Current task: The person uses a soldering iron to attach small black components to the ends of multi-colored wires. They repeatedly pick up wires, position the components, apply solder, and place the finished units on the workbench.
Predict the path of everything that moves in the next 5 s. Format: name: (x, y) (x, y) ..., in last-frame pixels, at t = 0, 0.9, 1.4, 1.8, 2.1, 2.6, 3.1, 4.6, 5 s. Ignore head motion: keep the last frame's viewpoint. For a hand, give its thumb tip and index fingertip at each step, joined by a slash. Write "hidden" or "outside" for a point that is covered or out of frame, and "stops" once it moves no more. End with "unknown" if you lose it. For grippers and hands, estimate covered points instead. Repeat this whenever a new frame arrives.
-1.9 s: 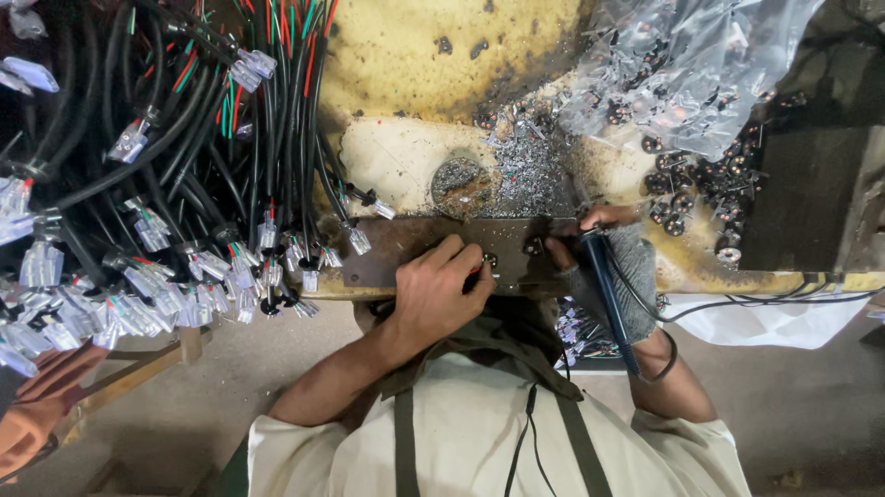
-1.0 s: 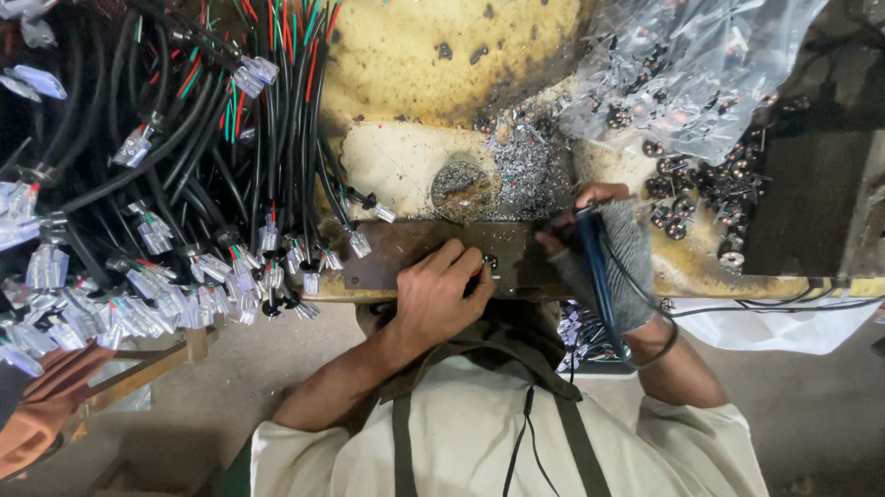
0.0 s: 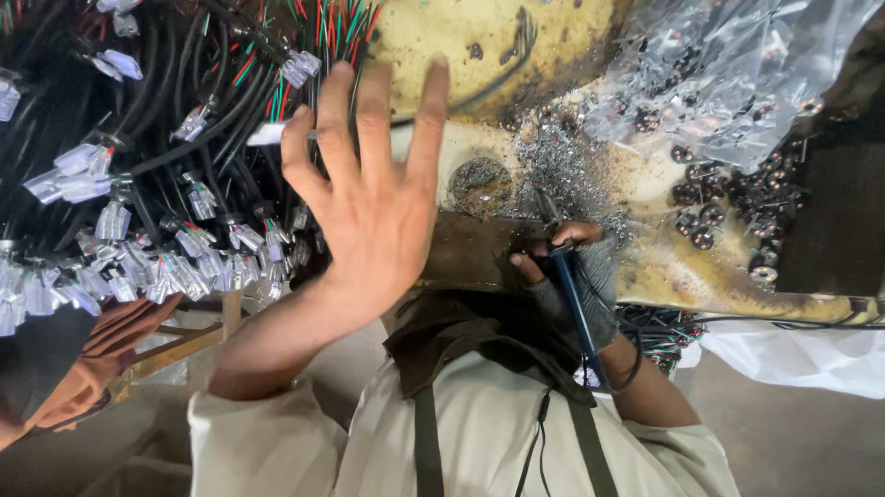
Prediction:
blue-handled soldering iron: (571, 293) (612, 292) (623, 295) (589, 296) (603, 295) (597, 291) (585, 296) (587, 303) (592, 303)
black cable with clear connector: (454, 108) (457, 52) stops
black cable with clear connector: hidden hidden (498, 291) (489, 298) (488, 287) (487, 290) (478, 282) (472, 281) (475, 291)
left hand: (413, 161)/(406, 108) (417, 255)/(424, 240) (456, 315)/(460, 311) (493, 311)/(477, 309) (507, 282)/(513, 282) (513, 276)/(512, 265) (502, 263)/(499, 264) (502, 266)/(493, 263) (508, 277)/(502, 270)
right hand: (518, 255)/(561, 235) (572, 261)/(590, 240) (571, 252)/(623, 240) (527, 276)/(579, 252) (540, 273)/(587, 252) (535, 272)/(580, 245) (534, 271)/(568, 253) (525, 277)/(549, 266) (524, 275)/(538, 273)

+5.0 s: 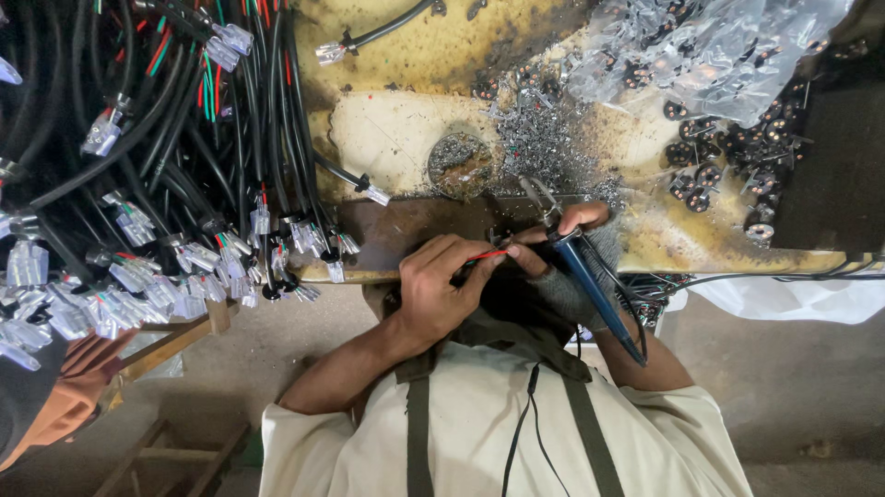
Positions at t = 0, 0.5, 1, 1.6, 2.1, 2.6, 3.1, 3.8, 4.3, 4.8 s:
blue-handled soldering iron: (582, 272) (576, 269) (579, 272) (579, 274) (593, 273) (582, 271) (572, 277) (557, 287) (601, 315) (582, 321)
black cable with clear connector: (460, 272) (458, 274) (456, 270) (480, 258) (452, 265) (469, 272) (431, 218) (461, 265) (463, 266) (471, 258)
left hand: (494, 255)/(487, 248) (490, 253)/(483, 244) (493, 249)/(484, 241) (492, 261)/(492, 237) (494, 250)/(489, 238) (490, 254)/(486, 243) (447, 197)/(436, 198) (492, 250)/(488, 241) stops
right hand: (510, 247)/(524, 245) (516, 245)/(553, 226) (514, 247)/(551, 228) (514, 249)/(511, 247) (520, 253)/(539, 249) (514, 245)/(522, 239) (532, 255)/(550, 243) (517, 260)/(557, 224) (570, 283)/(593, 276) (551, 278)/(572, 275)

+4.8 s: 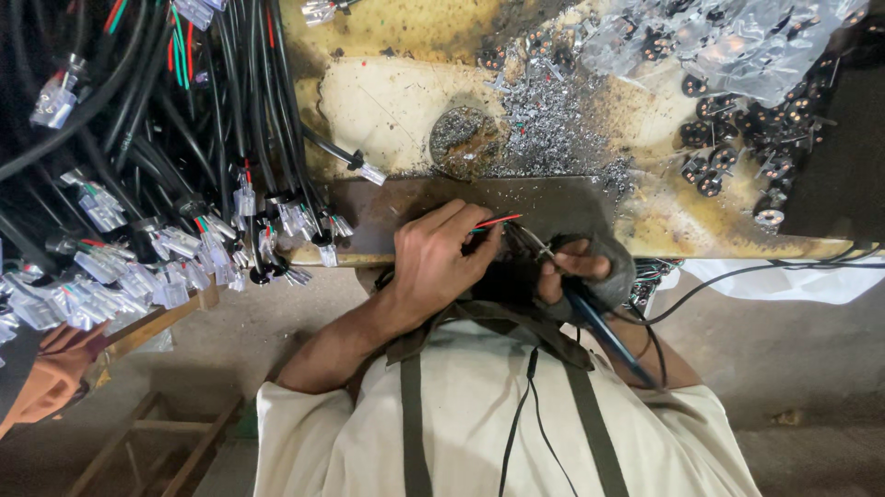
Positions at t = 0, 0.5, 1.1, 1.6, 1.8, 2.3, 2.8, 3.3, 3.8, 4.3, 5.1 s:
blue-handled soldering iron: (581, 304) (597, 298) (587, 305) (596, 304) (608, 295) (604, 298) (594, 305) (590, 307) (575, 284) (561, 290) (574, 253)
right hand: (551, 259)/(572, 257) (563, 255)/(583, 250) (570, 268)/(582, 268) (565, 263)/(580, 257) (567, 258)/(586, 251) (561, 261)/(578, 254) (553, 273)/(571, 265) (545, 272)/(560, 271) (553, 266)/(551, 248) (532, 272)/(523, 265) (511, 227)/(519, 220)

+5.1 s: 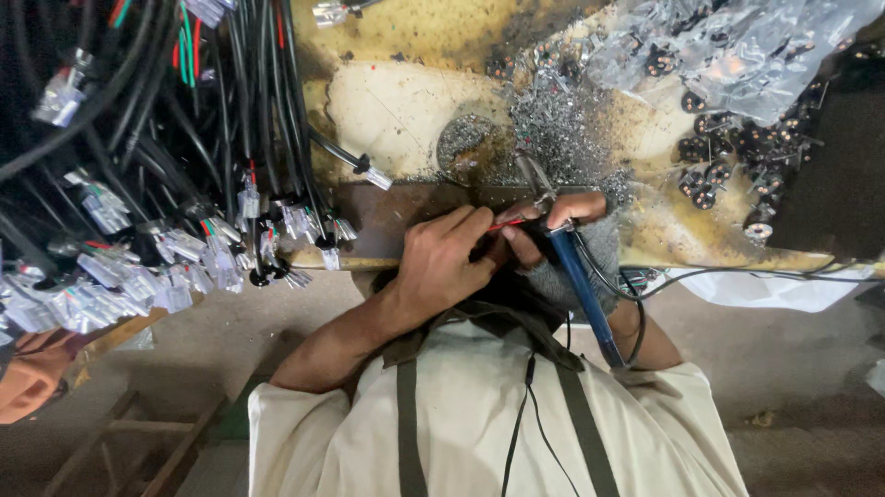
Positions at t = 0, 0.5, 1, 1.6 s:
black cable with clear connector: (483, 243) (496, 230) (496, 239) (439, 201)
left hand: (495, 247)/(487, 227) (502, 231)/(499, 212) (497, 242)/(496, 228) (459, 182)/(445, 189)
right hand: (509, 232)/(517, 226) (521, 235)/(549, 229) (514, 227)/(521, 229) (511, 232)/(531, 230)

